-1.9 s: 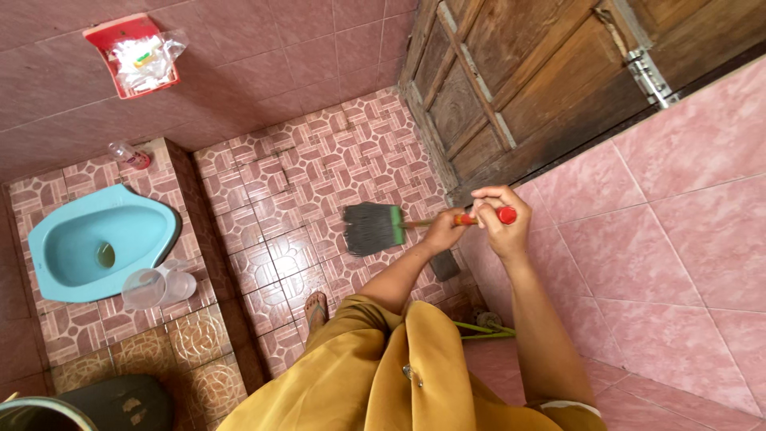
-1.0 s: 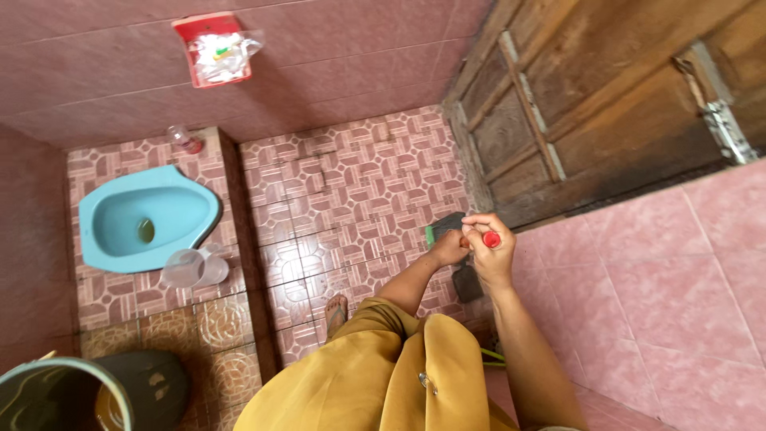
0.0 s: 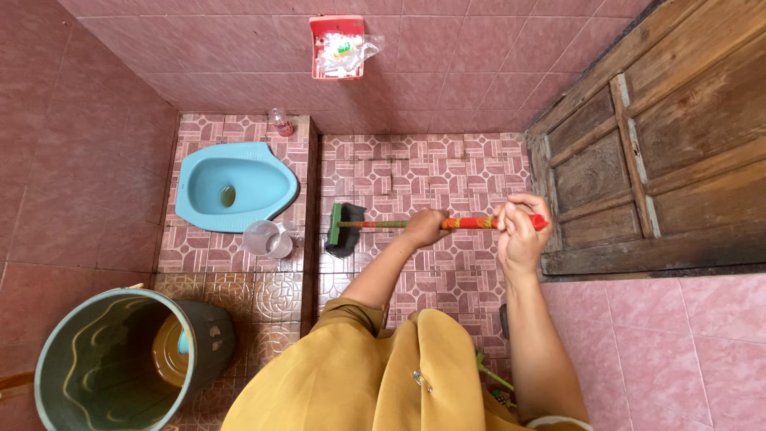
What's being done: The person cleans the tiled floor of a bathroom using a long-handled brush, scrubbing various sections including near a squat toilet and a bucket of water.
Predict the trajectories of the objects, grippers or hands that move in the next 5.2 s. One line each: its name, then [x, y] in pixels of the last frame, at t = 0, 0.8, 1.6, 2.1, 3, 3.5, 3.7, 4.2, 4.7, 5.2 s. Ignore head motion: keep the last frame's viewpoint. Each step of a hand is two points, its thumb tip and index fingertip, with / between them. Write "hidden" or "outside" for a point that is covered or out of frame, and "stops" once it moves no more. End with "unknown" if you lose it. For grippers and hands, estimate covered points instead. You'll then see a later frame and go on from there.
long-handled brush with green head, dark bristles and red patterned handle: [407, 224] [553, 278] [526, 253] [421, 207] [514, 248] [626, 282] [632, 285] [506, 250] [405, 210] [449, 227]
left hand: [452, 231]/[445, 227] [584, 291]/[580, 285] [552, 268]/[560, 262] [455, 220]/[455, 218] [543, 261]/[545, 253] [682, 298]/[670, 292] [687, 302]/[667, 292] [534, 259]/[532, 252] [433, 218]/[433, 212] [478, 235]/[475, 230]
right hand: [509, 206]/[512, 201] [667, 286]/[670, 278] [601, 248]/[610, 241] [495, 191]/[499, 185] [630, 249]/[634, 244] outside outside [618, 236]/[627, 231] [501, 190]/[504, 183] [543, 217]/[543, 207]

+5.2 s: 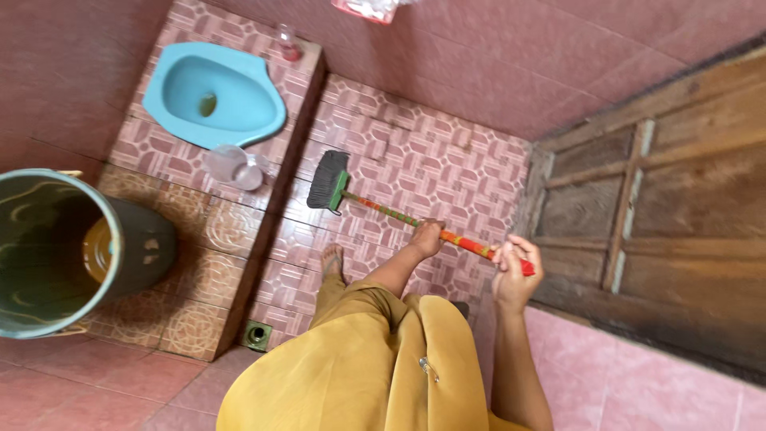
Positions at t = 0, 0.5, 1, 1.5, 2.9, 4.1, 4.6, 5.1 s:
long-handled brush with green head, dark bristles and red patterned handle: [415, 223] [533, 292] [532, 307] [405, 263] [452, 282] [392, 267] [327, 248] [399, 267]
left hand: [442, 238]/[442, 232] [554, 307]/[561, 300] [565, 316]/[566, 310] [443, 272]/[441, 265] [482, 290]/[482, 284] [429, 274]/[429, 270] [364, 253]/[361, 249] [434, 274]/[434, 270]
right hand: [508, 249]/[512, 239] [658, 340]/[669, 332] [644, 332]/[654, 329] [494, 279]/[499, 272] [555, 312]/[556, 298] [472, 287]/[477, 277] [396, 269]/[395, 258] [489, 295]/[488, 286]

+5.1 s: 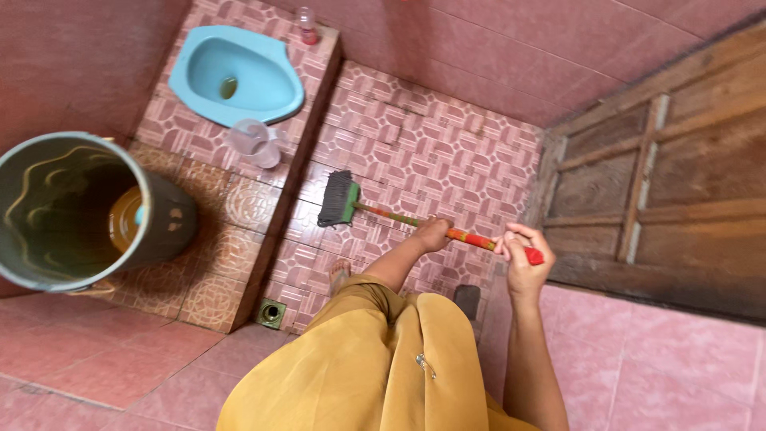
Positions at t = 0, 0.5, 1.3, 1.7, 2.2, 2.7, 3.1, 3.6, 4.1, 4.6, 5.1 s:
long-handled brush with green head, dark bristles and red patterned handle: [418, 223] [540, 271] [446, 227] [371, 196] [357, 198] [473, 241] [562, 284] [486, 259] [362, 223] [344, 227] [466, 269]
left hand: [450, 237]/[450, 233] [570, 294]/[568, 289] [476, 247]/[475, 241] [409, 211]/[407, 209] [389, 209]/[389, 206] [498, 258]/[498, 254] [594, 305]/[594, 301] [526, 274]/[517, 274] [410, 236]/[406, 233] [387, 238]/[384, 234] [510, 282]/[506, 278]
right hand: [509, 235]/[508, 226] [638, 293]/[644, 281] [518, 239]/[524, 233] [444, 201]/[448, 193] [421, 206]/[420, 199] [556, 262]/[554, 252] [646, 295]/[651, 284] [551, 256]/[554, 249] [435, 217]/[435, 212] [417, 226]/[416, 219] [573, 285]/[574, 279]

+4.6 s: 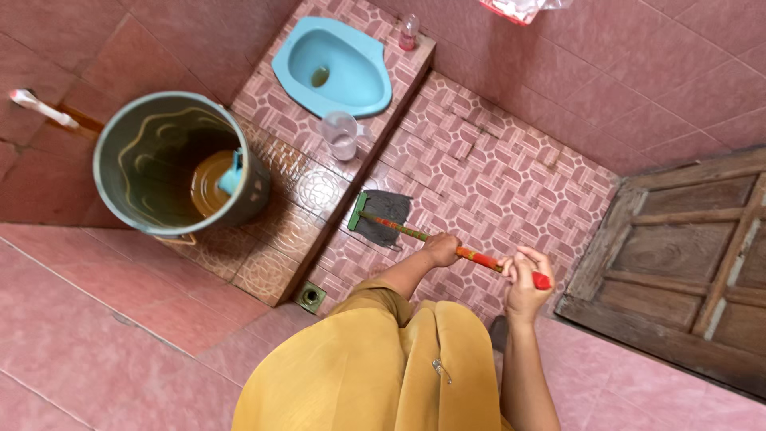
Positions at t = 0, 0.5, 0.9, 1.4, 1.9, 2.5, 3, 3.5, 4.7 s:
long-handled brush with green head, dark bristles and red patterned handle: [429, 238] [546, 308] [635, 354] [501, 278] [416, 239] [453, 283] [379, 256] [349, 220] [669, 412]
left hand: [461, 257]/[457, 252] [584, 330]/[578, 325] [686, 388]/[679, 379] [540, 290]/[529, 285] [461, 255]/[455, 247] [509, 291]/[507, 286] [393, 246]/[393, 245] [370, 221]/[371, 221] [599, 380]/[597, 377]
right hand: [518, 255]/[519, 249] [682, 354]/[686, 348] outside [609, 288]/[613, 282] [541, 240]/[542, 236] [711, 333]/[703, 337] [545, 320]/[542, 318] [468, 239]/[466, 226] outside

